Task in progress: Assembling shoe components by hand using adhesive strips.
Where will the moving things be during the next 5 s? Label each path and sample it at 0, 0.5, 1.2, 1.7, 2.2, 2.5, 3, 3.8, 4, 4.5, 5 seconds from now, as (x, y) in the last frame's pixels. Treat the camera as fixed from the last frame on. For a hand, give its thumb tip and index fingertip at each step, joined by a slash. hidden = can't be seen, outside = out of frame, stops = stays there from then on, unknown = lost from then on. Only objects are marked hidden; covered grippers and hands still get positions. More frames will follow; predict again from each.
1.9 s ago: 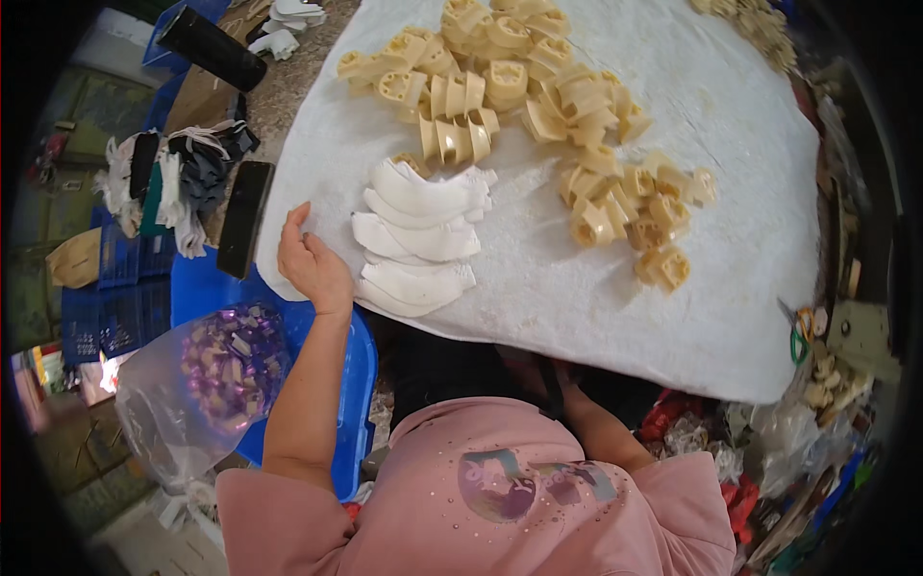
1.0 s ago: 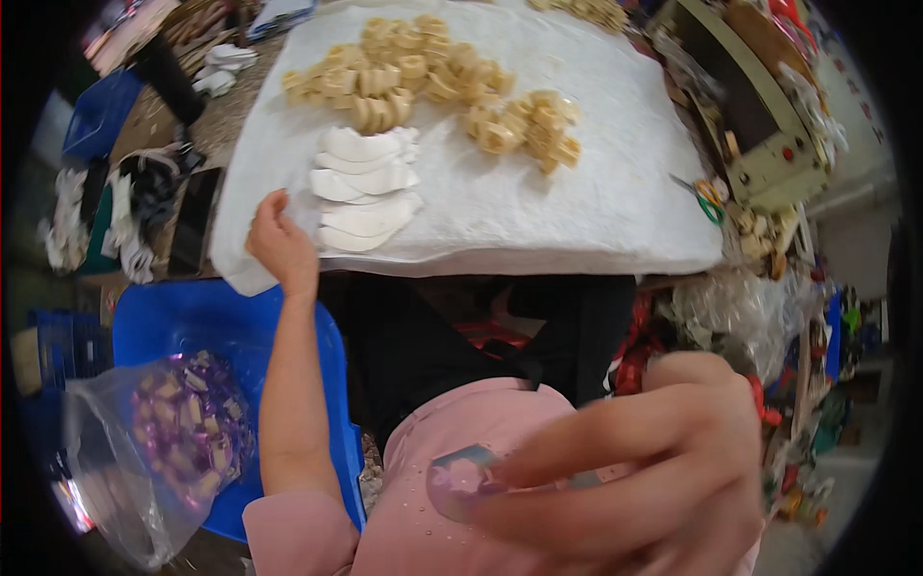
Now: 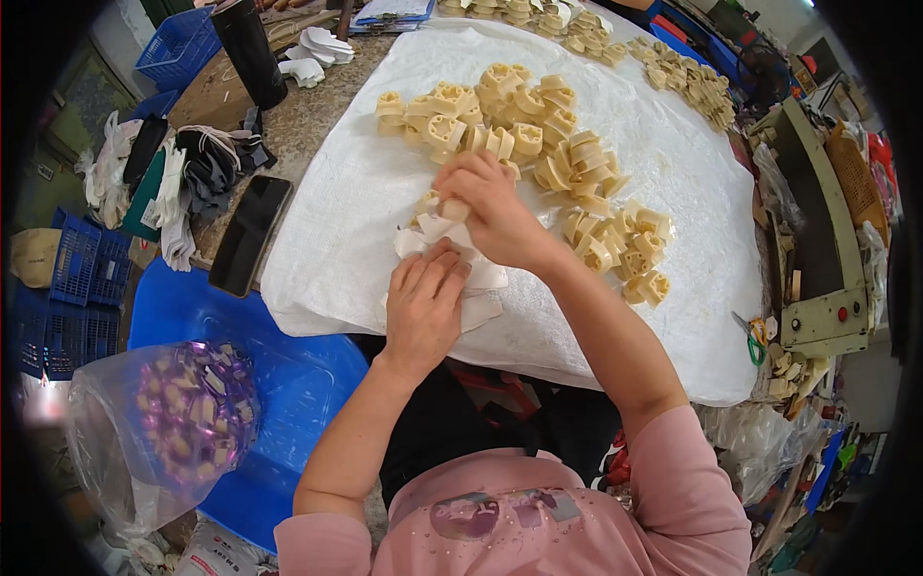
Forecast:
stack of white curved strips: (459, 271) (481, 251) (473, 265) (465, 267) (465, 267) (453, 271) stops
curved purple strip with white back: hidden (526, 208) (602, 221) (529, 293) (589, 324) (638, 339) (600, 334) (550, 326) (585, 323) (573, 307) (550, 348)
beige plastic shoe heel: (652, 288) (652, 288) (652, 288) (652, 288) (652, 288) (652, 288) (652, 288) (628, 305) (630, 298) (644, 317) (592, 366)
curved purple strip with white back: hidden hidden hidden (482, 297) (495, 299) (445, 285) (461, 288) stops
beige plastic shoe heel: (635, 289) (635, 289) (635, 289) (635, 289) (635, 289) (635, 289) (635, 289) (615, 298) (616, 299) (611, 319) (611, 319)
left hand: (453, 284)/(465, 267) (436, 278)/(440, 253) (428, 266)/(430, 224) (470, 296)/(478, 261) (474, 287)/(476, 307) (405, 273)/(408, 247) (552, 371)/(567, 350) (542, 326)/(561, 315) (584, 323)/(600, 311) (581, 316)/(589, 305) (553, 353)/(575, 337)
right hand: (464, 208)/(445, 202) (551, 174)/(548, 176) (661, 187)/(648, 188) (564, 281)/(568, 277) (640, 328)/(640, 323) (665, 335)/(672, 324) (571, 370)/(567, 358) (631, 318)/(635, 289) (630, 313)/(630, 295) (650, 331)/(654, 302) (593, 371)/(620, 357)

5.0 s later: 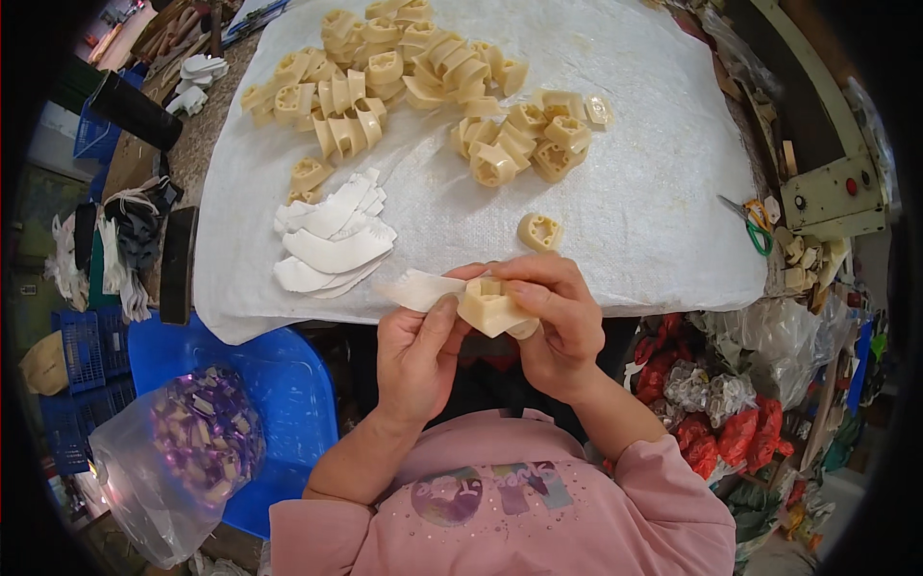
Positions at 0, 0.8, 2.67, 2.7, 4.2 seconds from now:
curved purple strip with white back: (433, 292) (441, 304) (478, 281) (486, 279) (463, 307)
beige plastic shoe heel: (489, 304) (482, 308) (450, 308) (454, 309) (491, 317)
left hand: (443, 296)/(478, 269) (444, 319)/(472, 289) (440, 328)/(443, 326) (442, 330)/(445, 330) (479, 308)/(472, 298)
right hand: (505, 308)/(513, 286) (489, 305)/(501, 292) (498, 349)/(504, 323) (501, 350)/(508, 320) (528, 304)/(509, 264)

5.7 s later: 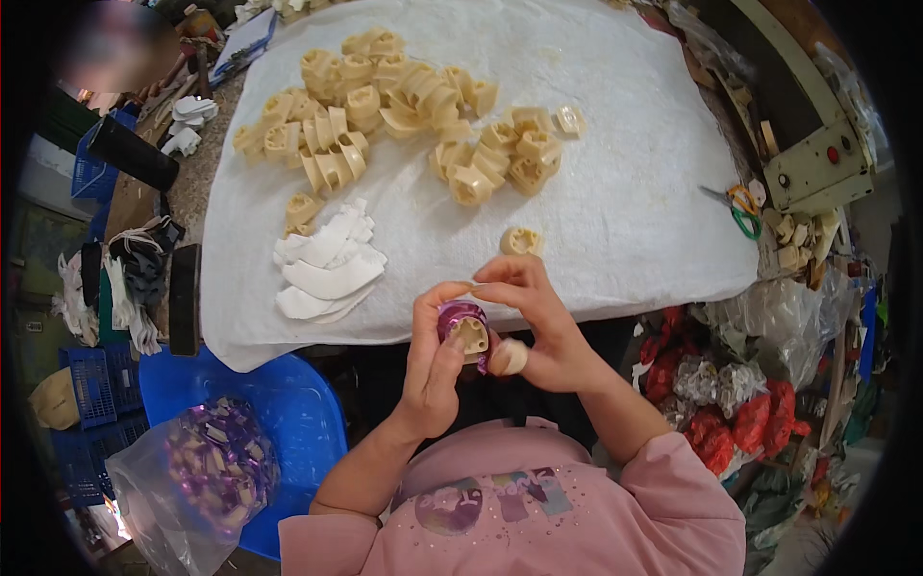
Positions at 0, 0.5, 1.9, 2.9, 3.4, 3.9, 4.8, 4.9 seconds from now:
curved purple strip with white back: (460, 312) (489, 371) (438, 303) (456, 302) (450, 307) (457, 307) (437, 292) (445, 304)
beige plastic shoe heel: (466, 333) (478, 363) (456, 309) (471, 309) (464, 315) (471, 310) (451, 305) (446, 306)
left hand: (457, 338)/(454, 281) (454, 340)/(461, 288) (414, 319)/(431, 240) (406, 297)/(474, 291) (417, 294)/(467, 295) (439, 293)/(484, 302) (432, 292)/(474, 285) (460, 327)/(451, 280)
right hand: (480, 351)/(472, 297) (461, 337)/(441, 332) (500, 300)/(485, 255) (477, 287)/(459, 281) (475, 292)/(456, 288) (465, 325)/(454, 276) (474, 310)/(457, 275) (483, 311)/(471, 279)

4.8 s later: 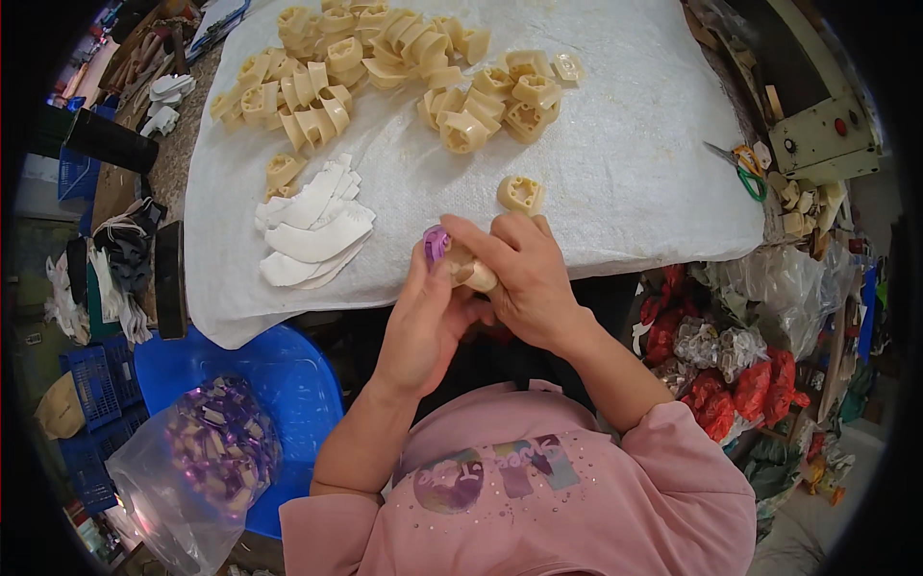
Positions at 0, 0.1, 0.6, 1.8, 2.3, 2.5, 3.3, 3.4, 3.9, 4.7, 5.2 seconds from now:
curved purple strip with white back: (436, 245) (445, 258) (474, 320) (472, 260) (285, 357) (320, 369) (313, 385) stops
beige plastic shoe heel: (451, 259) (446, 260) (483, 299) (468, 282) (283, 353) (320, 369) (313, 385) stops
curved purple strip with white back: (320, 240) (320, 240) (320, 240) (320, 240) (320, 240) (313, 245) (386, 200) (398, 271) (413, 251) (411, 253) (408, 259)
beige plastic shoe heel: (521, 194) (521, 194) (521, 194) (521, 194) (521, 194) (521, 194) (521, 194) (521, 194) (534, 197) (512, 244) (474, 281)
left hand: (430, 246)/(475, 237) (462, 283)/(451, 232) (474, 313)/(476, 258) (484, 279)/(448, 262) (307, 342)/(282, 339) (324, 366)/(315, 362) (375, 294)/(376, 263) (385, 284)/(424, 264) (410, 261)/(423, 221) (391, 257)/(420, 226) (419, 272)/(450, 240)
right hand: (476, 265)/(458, 227) (487, 265)/(473, 230) (489, 262)/(498, 272) (484, 251)/(463, 240) (425, 250)/(411, 216) (378, 254)/(357, 226) (453, 222)/(444, 210) (456, 275)/(447, 262) (548, 221)/(552, 182) (521, 248)/(520, 206) (480, 279)/(484, 261)

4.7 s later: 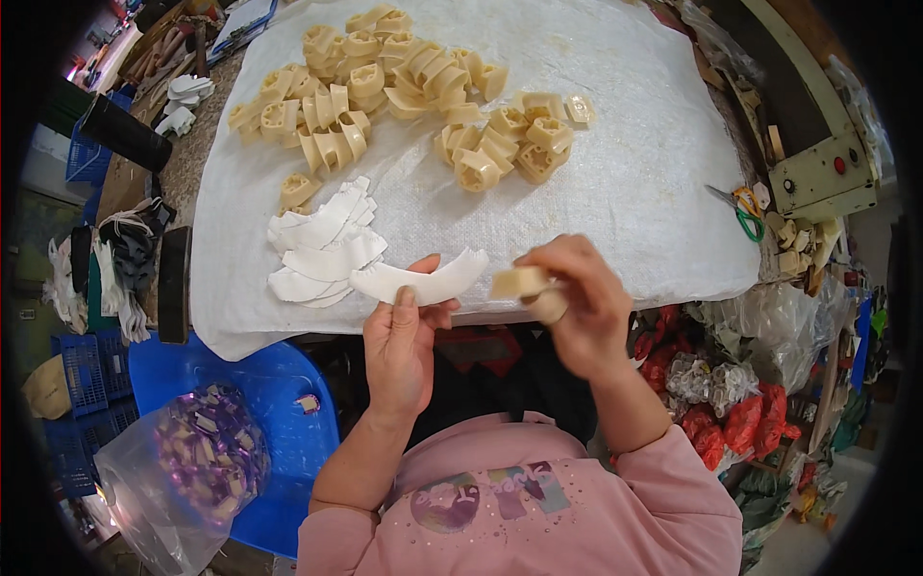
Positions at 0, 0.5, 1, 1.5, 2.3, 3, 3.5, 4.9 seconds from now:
curved purple strip with white back: (420, 285) (420, 293) (432, 306) (445, 311) (472, 328) (465, 285) (503, 323) (483, 320)
beige plastic shoe heel: (519, 284) (481, 317) (472, 310) (467, 304) (492, 345) (444, 319) (488, 337) (496, 324)
left hand: (400, 287)/(430, 259) (429, 306)/(460, 276) (439, 318)/(459, 281) (440, 318)/(443, 300) (478, 332)/(465, 324) (439, 337)/(440, 335) (472, 355)/(478, 346) (486, 332)/(477, 320)
right hand: (526, 287)/(530, 248) (486, 316)/(495, 301) (482, 315)/(483, 297) (491, 329)/(485, 323) (492, 344)/(486, 336) (489, 347)/(492, 320) (536, 330)/(505, 317) (489, 329)/(490, 312)

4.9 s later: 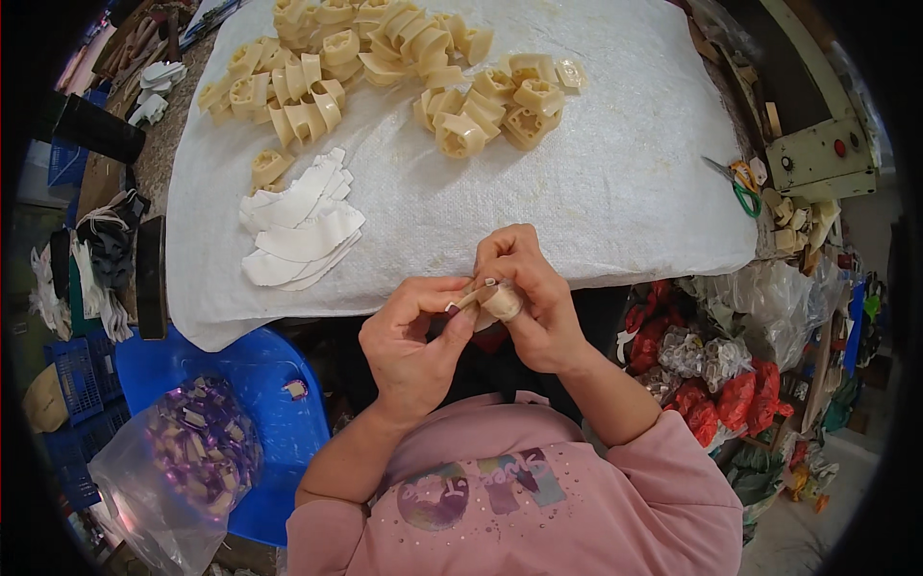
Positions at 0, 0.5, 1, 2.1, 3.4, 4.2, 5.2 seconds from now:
curved purple strip with white back: (467, 298) (469, 297) (448, 307) (451, 290) (463, 318) (467, 267) (461, 279)
beige plastic shoe heel: (482, 301) (483, 307) (471, 315) (460, 312) (474, 299) (469, 294) (478, 291)
left hand: (471, 310)/(461, 298) (484, 321)/(471, 311) (443, 307)/(467, 257) (435, 288)/(442, 249) (466, 315)/(458, 262) (495, 296)/(451, 272) (463, 321)/(442, 282)
right hand: (474, 307)/(474, 288) (503, 313)/(503, 302) (476, 330)/(472, 261) (467, 318)/(435, 275) (490, 248)/(480, 264) (491, 264)/(460, 258) (488, 253)/(453, 248)

